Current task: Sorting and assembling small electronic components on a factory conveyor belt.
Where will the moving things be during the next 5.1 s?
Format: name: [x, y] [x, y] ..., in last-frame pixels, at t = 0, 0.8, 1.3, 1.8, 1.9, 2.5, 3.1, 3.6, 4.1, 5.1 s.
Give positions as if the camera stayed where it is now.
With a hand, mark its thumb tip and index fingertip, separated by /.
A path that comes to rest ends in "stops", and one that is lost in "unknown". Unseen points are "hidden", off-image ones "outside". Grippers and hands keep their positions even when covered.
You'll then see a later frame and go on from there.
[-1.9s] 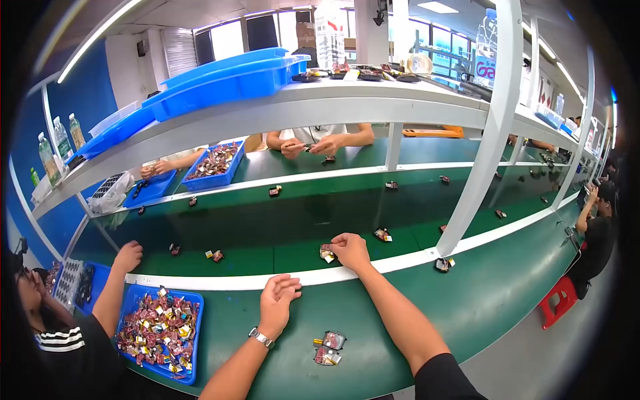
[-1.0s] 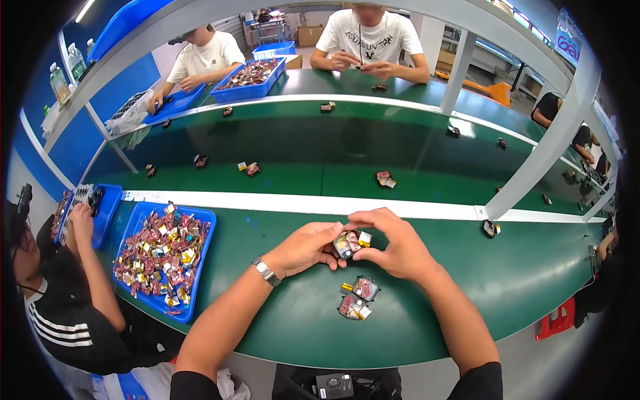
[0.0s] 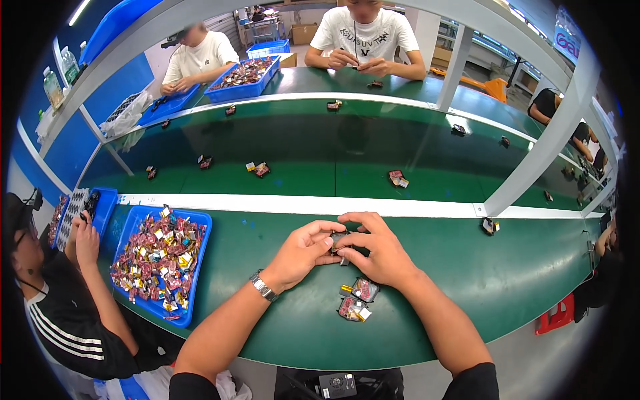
black plastic housing with red circuit board and battery: [340, 243] [347, 250] [348, 246] [351, 245] [352, 243] [362, 243] [352, 243] [349, 240] [352, 246] [368, 254]
left hand: [331, 238]/[342, 229] [330, 251]/[339, 235] [327, 243]/[338, 233] [328, 243]/[337, 234] [328, 243]/[337, 233] [327, 245]/[334, 233] [328, 240]/[337, 227] stops
right hand: [344, 254]/[343, 247] [341, 262]/[336, 253] [338, 255]/[334, 246] [340, 255]/[334, 245] [338, 254]/[333, 243] [338, 255]/[333, 245] [343, 251]/[341, 243] [344, 250]/[340, 238] [344, 248]/[338, 235] [342, 242]/[345, 233]

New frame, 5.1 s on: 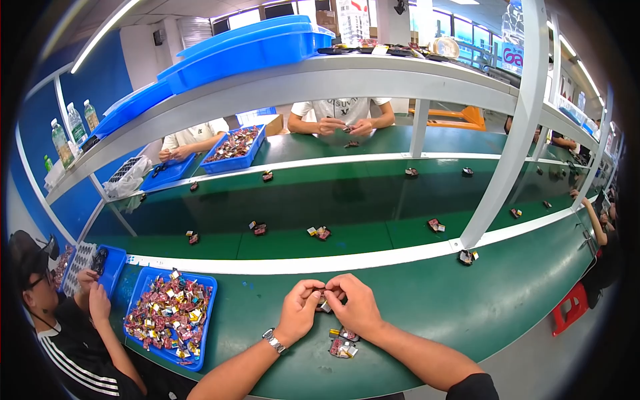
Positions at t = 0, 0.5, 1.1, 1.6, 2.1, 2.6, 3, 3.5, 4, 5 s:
black plastic housing with red circuit board and battery: [325, 299] [323, 299] [369, 235] [383, 251] stops
black plastic housing with red circuit board and battery: [320, 233] [320, 233] [320, 233] [326, 250] [321, 298] [309, 302] [312, 301] [313, 300] [315, 297] [322, 298]
left hand: [318, 293]/[323, 287] [321, 295]/[324, 286] [306, 283]/[312, 277] [299, 273]/[305, 270] [314, 278]/[324, 266] [317, 287]/[324, 278] [315, 288]/[321, 278] [317, 289]/[323, 276] [321, 298]/[326, 281] [316, 291]/[324, 282]
right hand: [329, 293]/[331, 286] [329, 294]/[331, 284] [383, 222]/[390, 221] [336, 253]/[339, 232] [331, 290]/[326, 271] [326, 292]/[323, 282] [332, 293]/[325, 286] [334, 296]/[328, 290] [331, 298]/[328, 294] [327, 300]/[323, 293]

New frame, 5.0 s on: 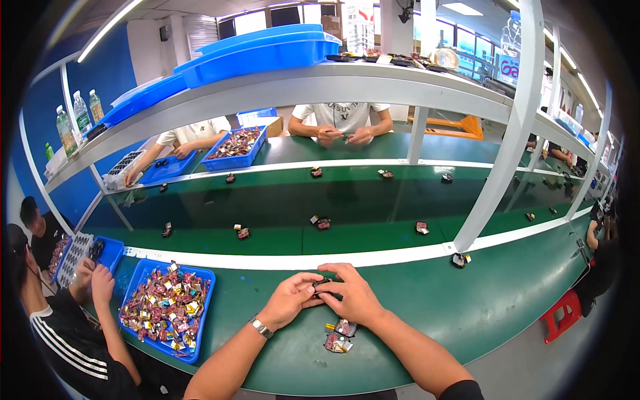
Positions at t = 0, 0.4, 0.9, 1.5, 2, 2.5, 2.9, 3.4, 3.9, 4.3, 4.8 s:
black plastic housing with red circuit board and battery: [321, 286] [322, 287] [324, 285] [316, 283] [314, 285] [313, 285] [313, 286] [313, 286] [315, 284] [320, 285] [331, 261]
left hand: [312, 286]/[320, 278] [313, 287]/[318, 278] [312, 287]/[319, 277] [311, 286]/[318, 275] [313, 286]/[320, 275] [313, 286]/[319, 275] [313, 287]/[319, 277] [312, 286]/[318, 275] [310, 285]/[315, 275] [310, 285]/[316, 275] [308, 280]/[310, 267]
right hand: [323, 295]/[319, 288] [323, 294]/[318, 287] [323, 296]/[318, 287] [327, 294]/[321, 285] [326, 292]/[321, 285] [328, 289]/[323, 282] [328, 291]/[321, 282] [326, 290]/[322, 284] [323, 289]/[320, 284] [324, 290]/[320, 283] [331, 266]/[330, 252]

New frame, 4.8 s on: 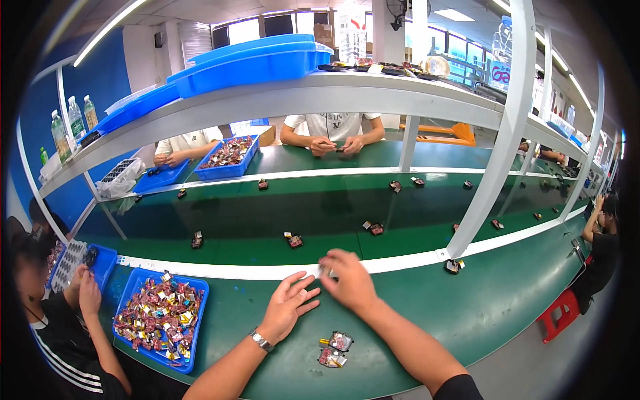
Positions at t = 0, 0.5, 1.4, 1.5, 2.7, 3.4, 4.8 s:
black plastic housing with red circuit board and battery: [326, 271] [349, 253] stops
black plastic housing with red circuit board and battery: [375, 229] [381, 226] [307, 308] [305, 306] [305, 305] [316, 302] [308, 299]
left hand: [303, 290]/[305, 277] [310, 295]/[318, 287] [311, 297]/[324, 291] [310, 295]/[321, 287] [314, 302]/[320, 289] [310, 298]/[316, 289] [311, 295]/[317, 286]
right hand: [326, 276]/[325, 262] [379, 234]/[397, 222] [331, 312]/[319, 283] [330, 310]/[317, 283] [324, 310]/[323, 305] [320, 306]/[317, 299] [326, 302]/[321, 294]

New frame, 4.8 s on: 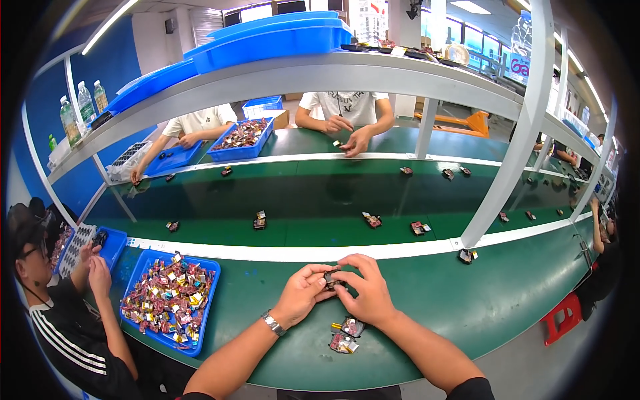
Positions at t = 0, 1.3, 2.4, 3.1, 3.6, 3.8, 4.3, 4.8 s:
black plastic housing with red circuit board and battery: [332, 279] [331, 284] [374, 223] [379, 227] stops
black plastic housing with red circuit board and battery: [372, 220] [372, 220] [372, 220] [420, 218] [330, 310] [329, 298] [329, 263] [320, 270]
left hand: [326, 279]/[332, 269] [326, 279]/[331, 271] [318, 272]/[320, 264] [319, 274]/[324, 271] [323, 280]/[335, 285] [326, 279]/[337, 273] stops
right hand: [341, 286]/[337, 277] [338, 283]/[336, 279] [354, 232]/[360, 220] [411, 227]/[424, 213] [346, 299]/[336, 272] [346, 288]/[340, 265] [348, 284]/[341, 272] [346, 288]/[340, 282]

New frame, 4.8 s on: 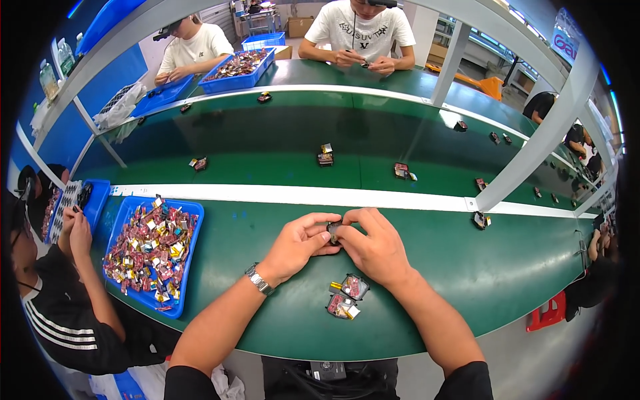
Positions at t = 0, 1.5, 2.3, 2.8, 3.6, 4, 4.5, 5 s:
right hand: [347, 240]/[342, 232] [337, 246]/[335, 237] [335, 247]/[331, 237] [336, 245]/[331, 235] [341, 244]/[339, 236] stops

